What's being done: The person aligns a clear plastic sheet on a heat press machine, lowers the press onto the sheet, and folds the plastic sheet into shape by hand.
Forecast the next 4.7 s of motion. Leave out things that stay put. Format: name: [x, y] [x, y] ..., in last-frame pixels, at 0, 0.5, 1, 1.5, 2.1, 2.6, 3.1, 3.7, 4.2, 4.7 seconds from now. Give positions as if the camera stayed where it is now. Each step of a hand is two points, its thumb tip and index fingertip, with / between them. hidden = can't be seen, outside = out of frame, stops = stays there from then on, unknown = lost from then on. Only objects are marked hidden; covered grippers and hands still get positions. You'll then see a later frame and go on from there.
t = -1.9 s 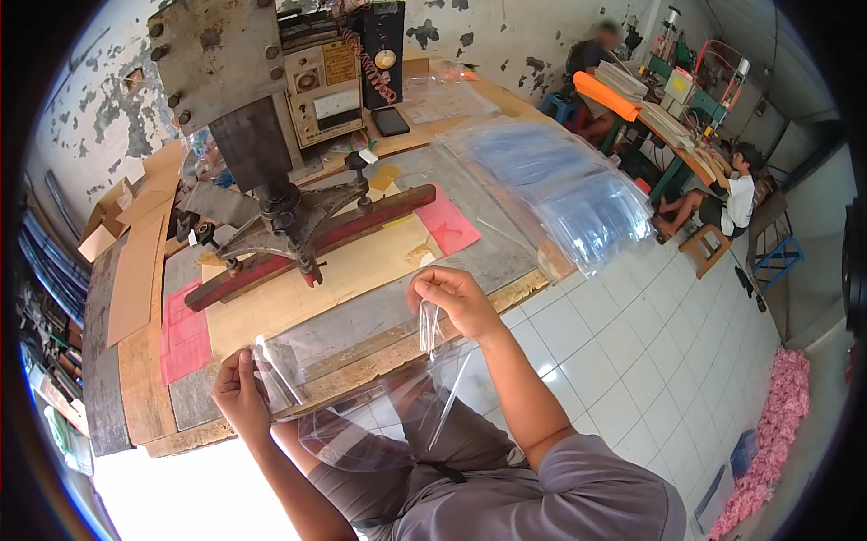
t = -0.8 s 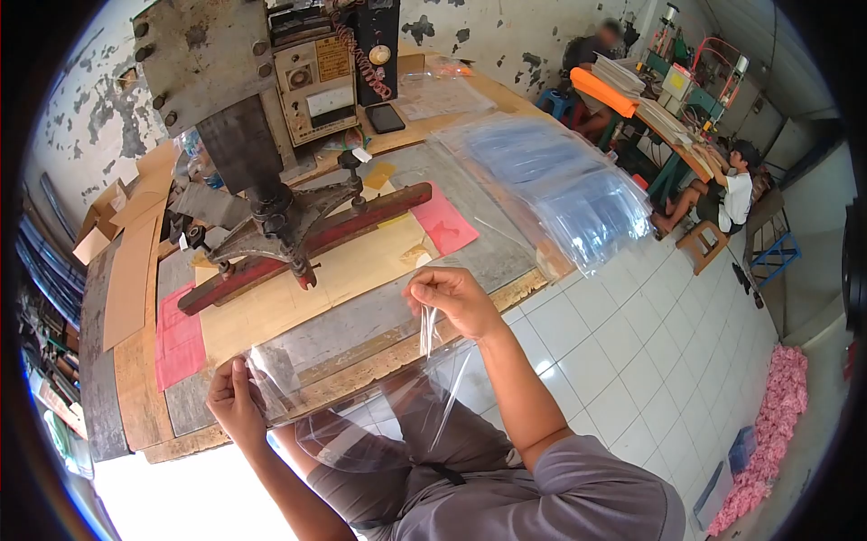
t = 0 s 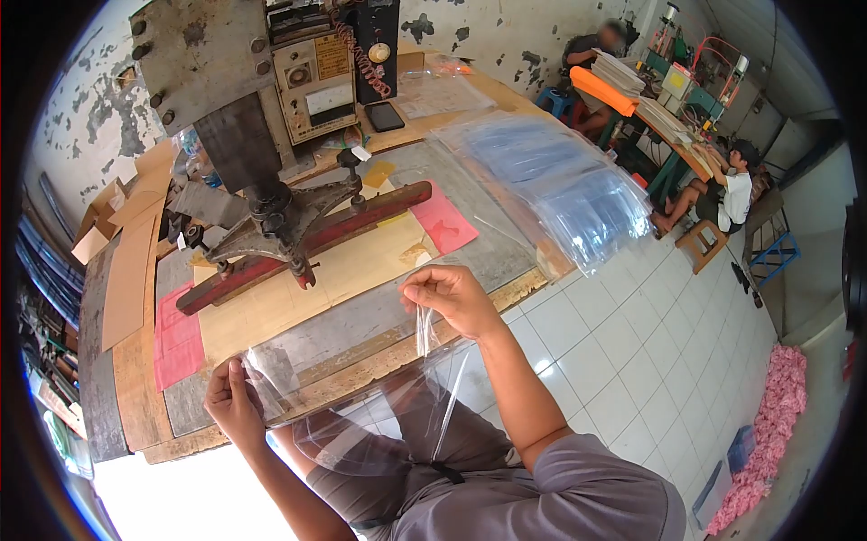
left hand: [229, 360]/[240, 362] [228, 362]/[239, 362] [232, 361]/[241, 360] [239, 359]/[246, 355] [237, 361]/[244, 357] [238, 361]/[245, 357] [240, 363]/[246, 357] [255, 371]/[263, 367] [255, 380]/[260, 376] [248, 379]/[253, 376]
right hand: [409, 290]/[402, 292] [406, 299]/[397, 302] [408, 292]/[401, 295] [417, 282]/[410, 284] [419, 274]/[412, 283] [418, 282]/[414, 284] [420, 278]/[413, 280] [439, 266]/[433, 270] stops

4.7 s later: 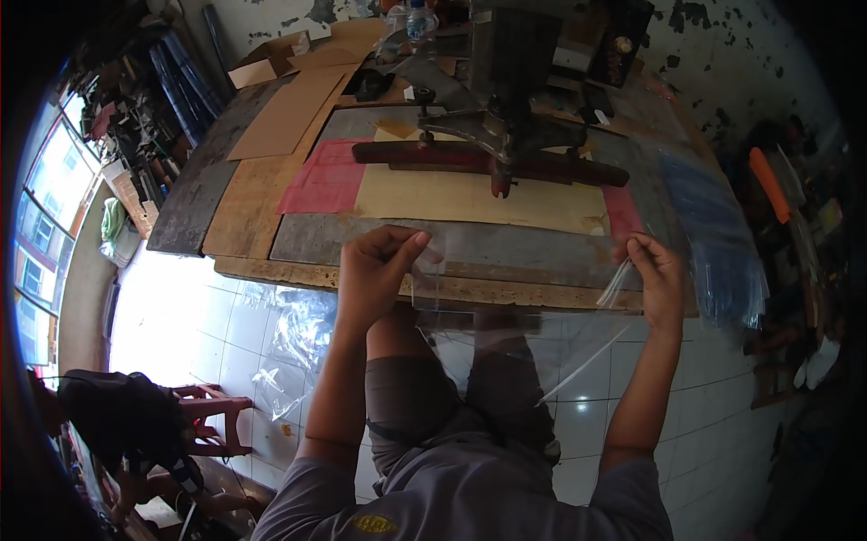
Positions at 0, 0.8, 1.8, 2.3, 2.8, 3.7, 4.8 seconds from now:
right hand: [633, 241]/[621, 238] [606, 263]/[590, 243] [590, 283]/[600, 278] [586, 285]/[600, 284] [585, 281]/[598, 280] [587, 278]/[601, 276] [591, 276]/[606, 268]

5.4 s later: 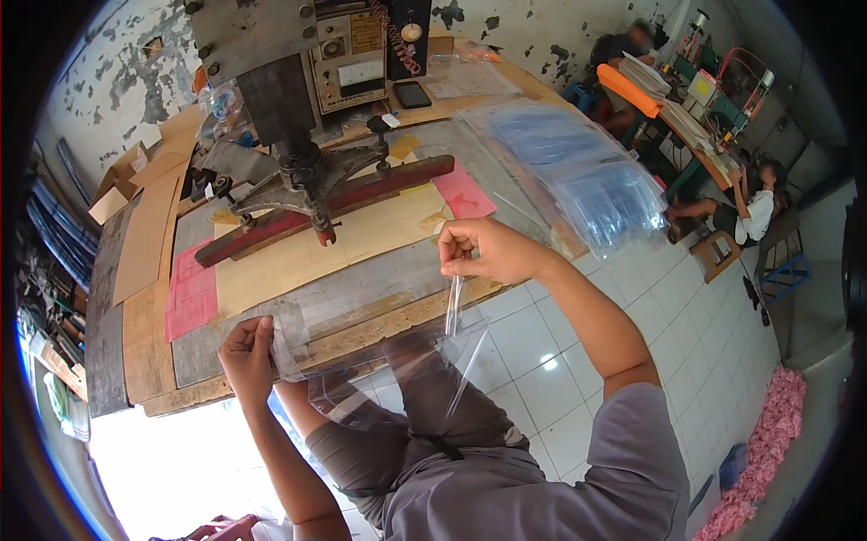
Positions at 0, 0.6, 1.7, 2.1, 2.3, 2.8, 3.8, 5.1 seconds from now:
right hand: [444, 273]/[452, 263] [447, 267]/[450, 255] [448, 264]/[447, 252] [450, 266]/[446, 255] [450, 265]/[446, 255] [447, 262]/[446, 251] [444, 256]/[446, 247] [441, 266]/[436, 255]

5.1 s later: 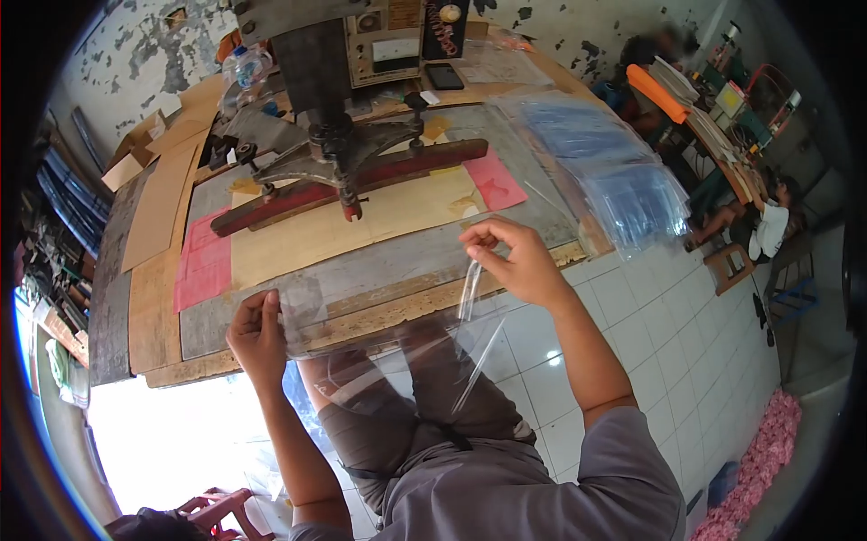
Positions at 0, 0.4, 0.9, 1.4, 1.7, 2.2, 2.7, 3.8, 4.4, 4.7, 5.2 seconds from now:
right hand: [473, 250]/[468, 239] [463, 266]/[461, 250] [466, 264]/[469, 263] [467, 238]/[461, 237] [463, 240]/[459, 240] [464, 240]/[462, 245] [473, 239]/[467, 248] [475, 247]/[468, 245] [477, 241]/[469, 239] [476, 238]/[468, 238] [465, 237]/[457, 246]

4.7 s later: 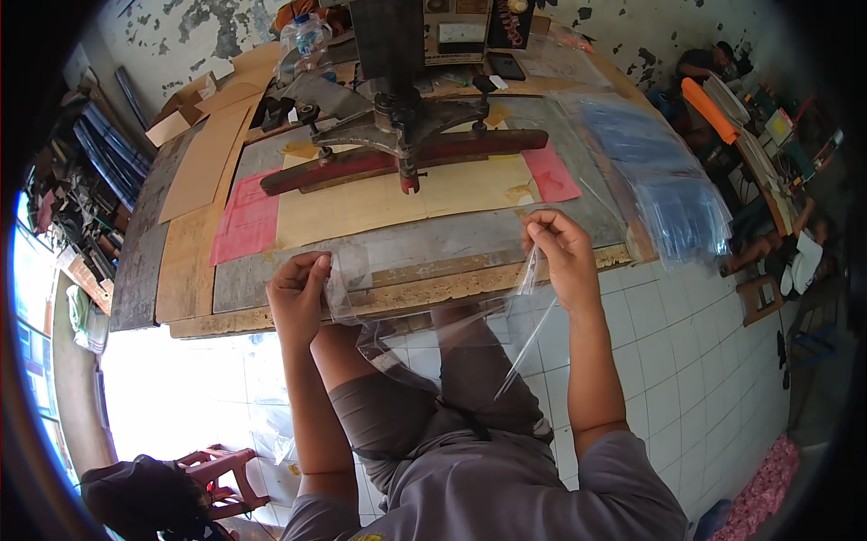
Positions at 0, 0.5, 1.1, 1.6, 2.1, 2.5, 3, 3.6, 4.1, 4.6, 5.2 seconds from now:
clear plastic sheet: [436, 307] [434, 306] [435, 306] [436, 304] [434, 304] [420, 309] [420, 311] [426, 300] [426, 298] [428, 276] [420, 259]
left hand: [323, 259]/[324, 259] [322, 257]/[323, 256] [323, 257]/[324, 257] [321, 257]/[323, 258] [322, 258]/[324, 259] [325, 259]/[325, 260] [327, 258]/[326, 259] [323, 253]/[323, 257] [328, 250]/[328, 253] [333, 207]/[326, 209] [336, 207]/[333, 208]
right hand: [533, 225]/[524, 224] [522, 223]/[512, 231] [525, 223]/[515, 225] [528, 217]/[519, 225] [528, 215]/[516, 224] [520, 214]/[516, 221] [517, 215]/[513, 220] [527, 219]/[520, 220] [520, 212]/[517, 214] [493, 177]/[496, 175] [495, 178]/[492, 174]

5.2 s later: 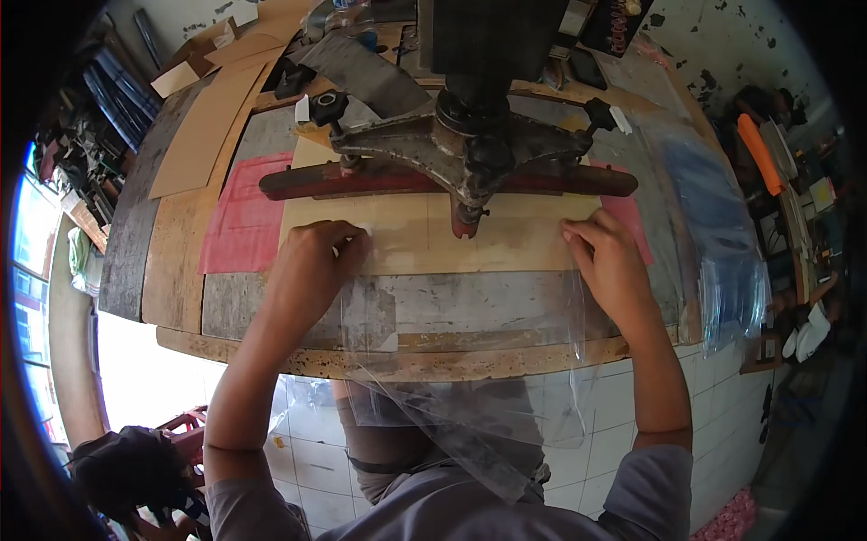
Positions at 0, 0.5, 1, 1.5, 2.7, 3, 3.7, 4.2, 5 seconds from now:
clear plastic sheet: [463, 331] [466, 315] [466, 301] [464, 299] [451, 295] [453, 296] [449, 296] [461, 298] [472, 312]
left hand: [360, 241]/[355, 236] [356, 227]/[357, 215] [359, 217]/[361, 206] [357, 216]/[356, 204] [358, 216]/[348, 206] [358, 215]/[348, 205] [358, 218]/[354, 200] [360, 217]/[355, 203] [364, 226]/[359, 214]
right hand: [573, 236]/[569, 227] [572, 223]/[564, 210] [573, 214]/[568, 201] [573, 211]/[567, 197] [570, 206]/[562, 190] [571, 209]/[564, 192] [569, 207]/[563, 193] [573, 213]/[566, 197] [578, 222]/[572, 211]

